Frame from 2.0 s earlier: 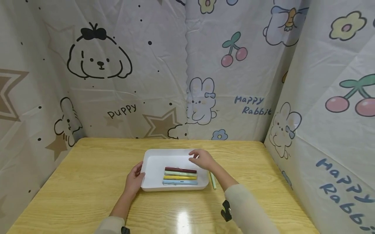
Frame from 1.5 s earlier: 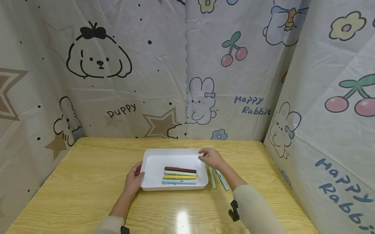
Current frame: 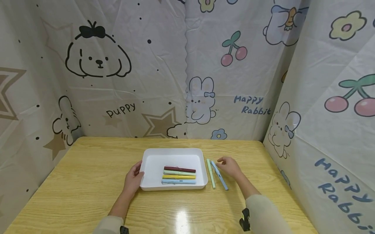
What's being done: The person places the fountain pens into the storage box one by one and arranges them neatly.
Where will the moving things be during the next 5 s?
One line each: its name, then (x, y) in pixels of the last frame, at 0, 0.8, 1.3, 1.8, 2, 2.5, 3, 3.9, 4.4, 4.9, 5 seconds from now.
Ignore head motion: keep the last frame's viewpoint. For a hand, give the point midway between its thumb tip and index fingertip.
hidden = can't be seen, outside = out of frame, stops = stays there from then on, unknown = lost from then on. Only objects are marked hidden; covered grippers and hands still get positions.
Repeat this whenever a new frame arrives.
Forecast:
light blue fountain pen: (220, 175) (220, 175) (220, 175) (220, 175) (220, 176) (220, 170) (222, 166) (219, 162) (217, 161) (214, 160) (214, 160)

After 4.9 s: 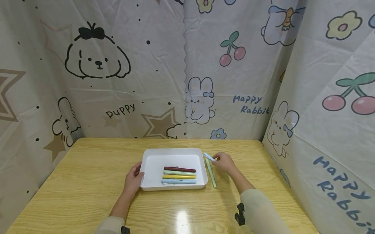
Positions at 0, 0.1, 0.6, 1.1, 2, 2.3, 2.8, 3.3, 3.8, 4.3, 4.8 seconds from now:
light blue fountain pen: (214, 160) (213, 160) (212, 159) (211, 158) (208, 157) (206, 157) (202, 156) (198, 156) (194, 157) (191, 158) (187, 158)
right hand: (212, 159) (211, 159) (209, 158) (208, 157) (205, 156) (203, 156) (200, 156) (196, 156) (192, 157) (190, 157) (186, 158)

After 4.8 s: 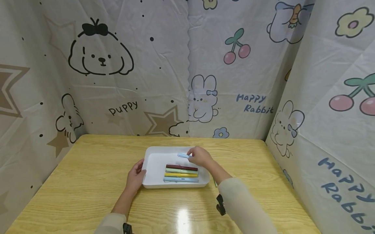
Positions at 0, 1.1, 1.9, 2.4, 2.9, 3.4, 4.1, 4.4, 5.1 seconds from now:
light blue fountain pen: (189, 157) (180, 161) (180, 162) (180, 162) (179, 163) stops
right hand: (188, 157) (180, 160) (178, 160) (178, 161) (179, 161) (178, 162) (179, 160) (180, 158) (188, 154)

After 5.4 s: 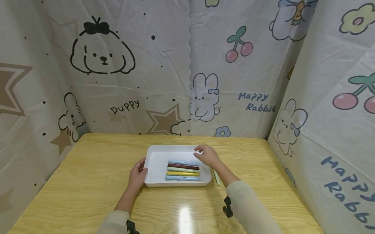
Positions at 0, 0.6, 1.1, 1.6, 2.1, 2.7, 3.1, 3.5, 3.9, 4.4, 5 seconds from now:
pale green fountain pen: (216, 174) (216, 174) (216, 174) (216, 174) (216, 174) (216, 174) (217, 172) (218, 171) (218, 170) (218, 167) (219, 165)
right hand: (194, 151) (202, 149) (208, 152) (214, 156) (214, 159) (213, 163) (212, 164) (212, 163) (212, 164) (212, 164) (216, 164)

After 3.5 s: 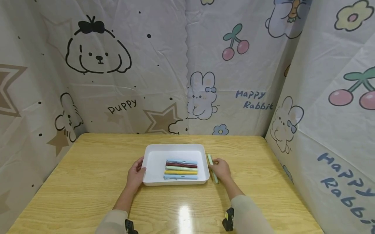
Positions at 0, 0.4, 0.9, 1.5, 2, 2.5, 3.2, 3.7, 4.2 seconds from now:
pale green fountain pen: (213, 169) (214, 168) (213, 165) (215, 164) (217, 158) (216, 157) (213, 155) (210, 153) (207, 152)
right hand: (210, 162) (210, 162) (210, 163) (214, 162) (214, 158) (213, 156) (210, 154) (208, 152) (205, 151)

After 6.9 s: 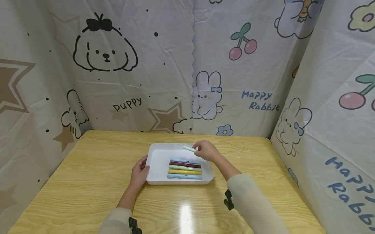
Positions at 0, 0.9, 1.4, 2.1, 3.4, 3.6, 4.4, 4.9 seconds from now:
pale green fountain pen: (196, 151) (189, 153) (187, 154) (186, 155) stops
right hand: (194, 150) (187, 152) (184, 153) stops

